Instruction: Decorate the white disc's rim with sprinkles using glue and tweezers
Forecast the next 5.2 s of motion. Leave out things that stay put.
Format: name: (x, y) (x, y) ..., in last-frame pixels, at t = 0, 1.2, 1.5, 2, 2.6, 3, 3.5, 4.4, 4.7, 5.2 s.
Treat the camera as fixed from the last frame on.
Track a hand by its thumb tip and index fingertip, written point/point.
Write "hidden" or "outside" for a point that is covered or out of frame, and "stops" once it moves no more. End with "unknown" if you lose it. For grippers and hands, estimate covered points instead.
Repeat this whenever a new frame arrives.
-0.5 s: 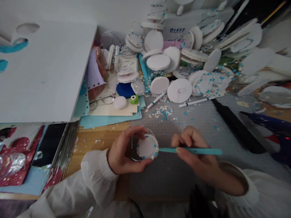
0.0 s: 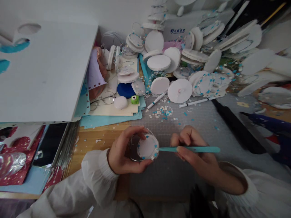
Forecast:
white disc with wire loops and sprinkles: (147, 147) (149, 149) (149, 148) (149, 143) (155, 151) (151, 165) (153, 160) (143, 142) (143, 144) (147, 147)
teal tweezers: (190, 150) (186, 139) (190, 143) (184, 139) (183, 144) (177, 146) (175, 143) (218, 134) (254, 118) (190, 130)
left hand: (149, 164)/(143, 129) (149, 166)/(145, 131) (149, 165)/(145, 131) (149, 164)/(144, 124) (148, 148)/(148, 152) (150, 155)/(146, 158) (148, 148)/(144, 154) (142, 133)/(140, 137) (141, 133)/(140, 138) (137, 132)/(142, 128)
right hand: (177, 144)/(188, 148) (177, 134)/(186, 139) (180, 139)/(190, 142) (175, 136)/(181, 139) (178, 142)/(178, 143) (174, 143)/(176, 145) (173, 139)/(176, 142) (202, 128)/(214, 127) (235, 108)/(248, 114) (178, 128)/(180, 126)

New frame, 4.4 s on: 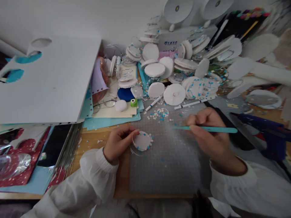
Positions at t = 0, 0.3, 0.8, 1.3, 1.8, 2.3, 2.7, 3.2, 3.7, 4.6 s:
white disc with wire loops and sprinkles: (142, 141) (142, 143) (145, 145) (148, 149) (152, 158) stops
teal tweezers: (205, 129) (234, 115) (184, 129) (184, 125) (184, 121) (181, 130) (174, 135) (179, 132) (176, 135) (175, 134)
left hand: (141, 132)/(139, 137) (140, 133)/(139, 137) (136, 131)/(141, 127) (141, 138)/(147, 132) (139, 134)/(144, 132) (150, 134)/(152, 133) (151, 139)/(152, 139) (150, 138)/(154, 140) (152, 140)/(154, 142) (152, 140)/(153, 143)
right hand: (192, 124)/(202, 124) (219, 107)/(230, 112) (173, 127)/(175, 125) (174, 124)/(175, 124) (175, 121)/(178, 122) (175, 130)/(181, 131) (167, 136)/(172, 136) (173, 133)/(178, 133) (170, 135)/(175, 136) (169, 135)/(173, 135)

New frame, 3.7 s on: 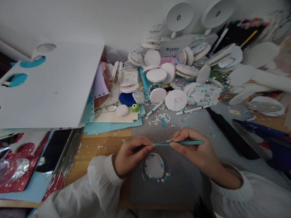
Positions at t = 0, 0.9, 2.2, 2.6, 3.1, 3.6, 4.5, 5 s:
white disc with wire loops and sprinkles: (154, 166) (154, 166) (151, 152) (151, 147) (151, 147) (153, 145) stops
teal tweezers: (179, 143) (178, 142) (191, 131) (191, 131) (199, 133) (204, 165) (144, 180) (146, 182)
blue hot glue gun: (271, 137) (271, 137) (271, 137) (271, 137) (271, 137) (271, 137) (271, 137) (276, 140)
left hand: (154, 147)/(156, 150) (154, 148)/(155, 150) (146, 146)/(150, 143) (143, 138)/(147, 131) (153, 161)/(153, 138) (147, 167)/(150, 163) (149, 164)/(147, 180) (154, 165)/(142, 179)
right hand: (172, 143)/(177, 144) (171, 143)/(176, 142) (187, 130)/(191, 130) (188, 130)/(191, 131) (193, 132)/(196, 133) (191, 163)/(198, 164) unknown

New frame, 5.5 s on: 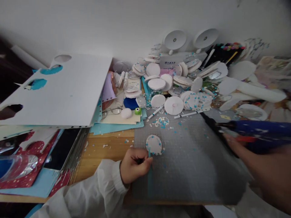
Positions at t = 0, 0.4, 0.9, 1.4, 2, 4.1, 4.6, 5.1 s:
teal tweezers: (150, 172) (149, 167) (151, 164) (151, 164) (151, 164) (151, 166) (164, 187) hidden
blue hot glue gun: (217, 140) (187, 139) (186, 140) (186, 141) (186, 142) hidden (258, 138) (258, 138)
left hand: (155, 158)/(143, 170) (154, 159)/(141, 168) (154, 161)/(142, 168) (154, 162)/(142, 168) (154, 162)/(142, 168) (155, 161)/(143, 170) (166, 163)/(161, 185) (174, 161)/(171, 181)

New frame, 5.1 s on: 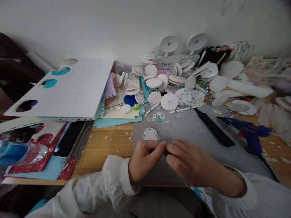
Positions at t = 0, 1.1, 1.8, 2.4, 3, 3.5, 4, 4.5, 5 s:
white disc with wire loops and sprinkles: (151, 135) (150, 138) (151, 141) stops
teal tweezers: hidden (190, 126) (184, 135) stops
left hand: (165, 143)/(162, 160) (153, 145)/(152, 121) (154, 151)/(150, 120) stops
right hand: (173, 156)/(169, 163) (183, 122)/(192, 124) (176, 131)/(184, 133) (176, 131)/(184, 133) stops

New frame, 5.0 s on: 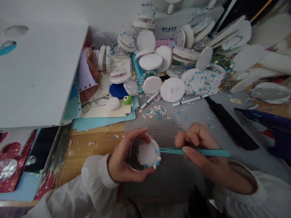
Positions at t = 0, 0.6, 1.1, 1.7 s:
white disc with wire loops and sprinkles: (148, 153) (148, 152) (148, 144) (148, 145)
teal tweezers: (196, 152) (203, 148) (215, 124) (175, 134)
left hand: (152, 171)/(146, 130) (151, 169)/(145, 129) (152, 163)/(146, 127) (115, 106)/(108, 102)
right hand: (185, 144)/(196, 147) (192, 139)/(204, 143) (205, 117)/(211, 120) (174, 137)/(169, 132)

